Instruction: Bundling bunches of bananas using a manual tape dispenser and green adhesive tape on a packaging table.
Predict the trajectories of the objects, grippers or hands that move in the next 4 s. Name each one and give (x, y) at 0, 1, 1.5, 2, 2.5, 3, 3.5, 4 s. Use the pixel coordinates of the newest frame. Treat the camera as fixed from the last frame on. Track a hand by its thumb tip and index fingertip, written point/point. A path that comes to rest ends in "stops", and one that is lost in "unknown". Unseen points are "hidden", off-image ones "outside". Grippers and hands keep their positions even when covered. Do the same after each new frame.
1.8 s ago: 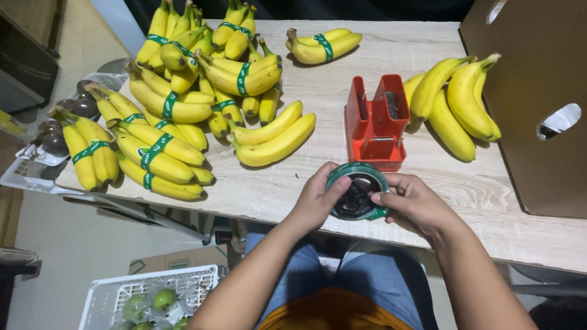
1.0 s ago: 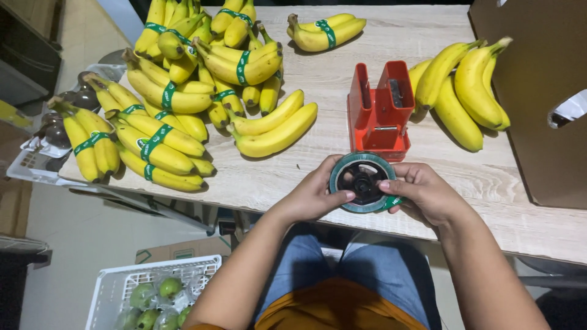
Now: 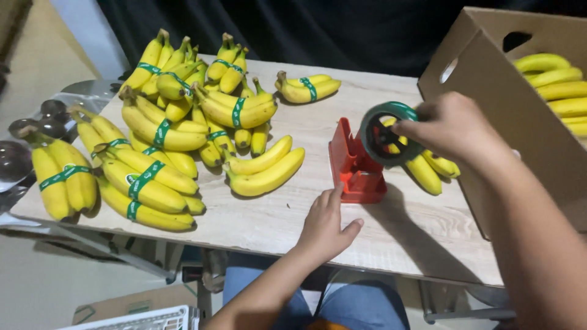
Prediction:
green tape roll: (391, 134) (359, 133) (363, 141) stops
left hand: (359, 220)/(341, 182) (354, 222)/(345, 185) (354, 222)/(345, 188) (354, 165)/(358, 137) (354, 139)/(383, 137) (358, 134)/(372, 136) (354, 126)/(369, 129) (359, 124)/(371, 127)
right hand: (393, 126)/(424, 139) (352, 128)/(373, 125) (366, 137)/(378, 138) (383, 207)/(379, 189) (394, 224)/(383, 203) (406, 220)/(391, 200) (402, 214)/(387, 197) (399, 217)/(385, 198)

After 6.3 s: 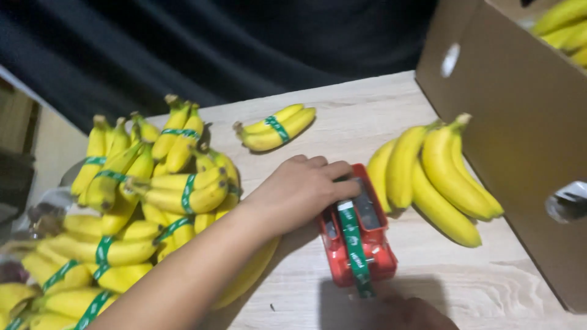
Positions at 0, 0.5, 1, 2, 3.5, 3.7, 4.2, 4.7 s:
green tape roll: (343, 202) (335, 210) (330, 203) stops
left hand: (334, 199)/(357, 195) (336, 205)/(346, 209) (366, 291)/(296, 221) (360, 278)/(305, 221) outside outside outside outside

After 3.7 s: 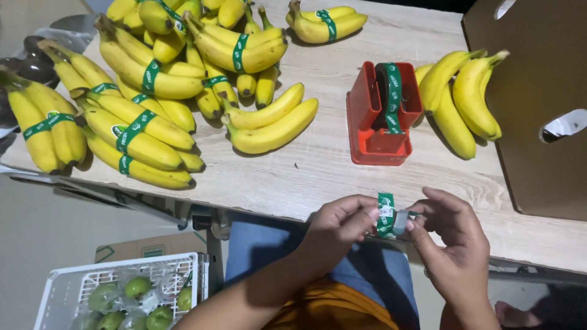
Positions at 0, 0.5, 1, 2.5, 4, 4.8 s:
short scrap of green tape: (388, 216) (386, 228) (368, 245) (379, 236) hidden hidden
left hand: (372, 208)/(384, 211) (377, 236)/(379, 230) (365, 243)/(354, 206) (360, 256)/(377, 249) (134, 292)/(128, 286) (139, 309)/(111, 291)
right hand: (409, 224)/(427, 191) (396, 229)/(394, 215) (385, 250)/(388, 242) (387, 241)/(387, 228) (457, 206)/(469, 203) (445, 204)/(451, 201)

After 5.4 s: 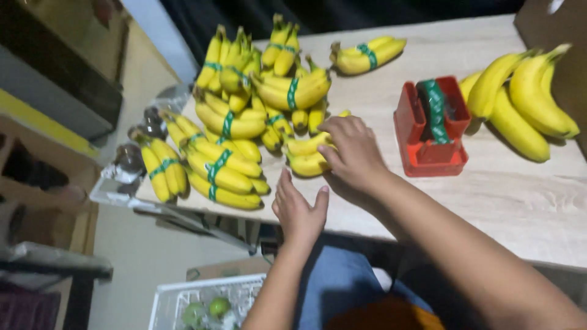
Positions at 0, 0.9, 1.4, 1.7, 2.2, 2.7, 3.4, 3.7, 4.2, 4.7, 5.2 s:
pair of yellow bananas: (316, 151) (319, 166) (418, 202) (430, 205) (432, 205) (422, 208) (425, 204) (425, 204) (426, 203) (426, 204) (431, 201)
left hand: (325, 193)/(288, 168) (303, 183)/(265, 152) (404, 226)/(389, 169) (416, 236)/(403, 179) (415, 238)/(402, 186) (416, 239)/(405, 190) (417, 238)/(414, 177) (418, 238)/(412, 177) (418, 238)/(411, 178) (422, 229)/(411, 177) (429, 225)/(411, 170)
right hand: (320, 148)/(319, 132) (331, 197)/(331, 146) (434, 238)/(440, 187) (440, 239)/(464, 182) (467, 229)/(479, 201) (439, 235)/(447, 180) (439, 233)/(442, 201) (439, 234)/(440, 201) (440, 234)/(441, 201) (430, 240)/(433, 180) (435, 235)/(440, 176)

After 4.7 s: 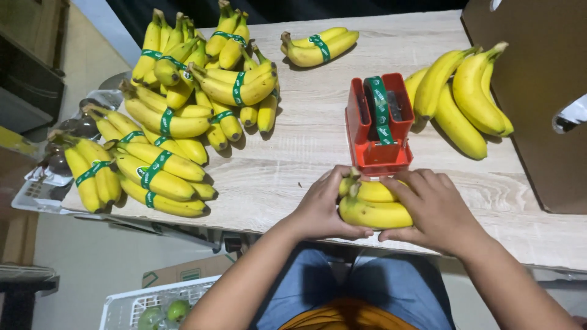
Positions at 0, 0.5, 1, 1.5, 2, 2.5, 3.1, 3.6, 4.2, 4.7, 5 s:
pair of yellow bananas: (378, 204) (383, 200) (385, 200) (383, 199) (391, 201) (390, 195) (411, 207) (411, 207) (419, 208) stops
left hand: (369, 234)/(358, 179) (376, 229)/(360, 172) (372, 230)/(358, 174) (376, 228)/(357, 171) (376, 225)/(356, 170) (376, 220)/(355, 168) (391, 242)/(362, 185) (391, 241)/(365, 185) (403, 244)/(365, 184) stops
right hand: (380, 241)/(382, 180) (384, 236)/(390, 176) (381, 132)/(380, 139) (393, 140)/(393, 139) (423, 240)/(412, 221) (444, 308)/(434, 272) (440, 310)/(430, 276) (438, 311)/(424, 278) (406, 234)/(403, 237) (405, 228)/(400, 240) (406, 224)/(409, 221)

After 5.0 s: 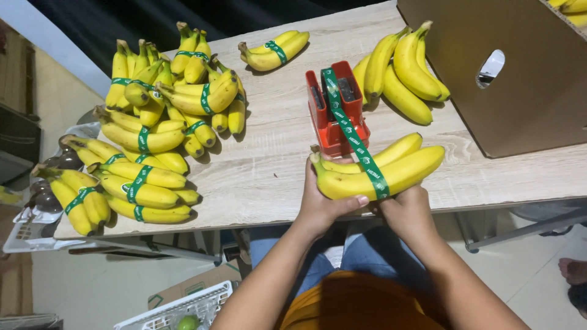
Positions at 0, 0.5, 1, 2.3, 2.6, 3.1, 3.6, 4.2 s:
pair of yellow bananas: (378, 170) (374, 172) (384, 205) (385, 219) (389, 230) (323, 171) (336, 177) (332, 187)
left hand: (366, 205)/(329, 162) (358, 202)/(325, 161) (363, 238)/(332, 186) (362, 251)/(335, 194) (356, 275)/(327, 201) (291, 183)/(289, 172) (316, 187)/(305, 178) (320, 210)/(287, 188)
right hand: (377, 191)/(380, 189) (363, 141)/(373, 137) (363, 144)/(363, 140) (360, 143)/(358, 144) (363, 164)/(362, 161) (358, 214)/(361, 213) (343, 208)/(343, 213) (348, 207)/(347, 214)

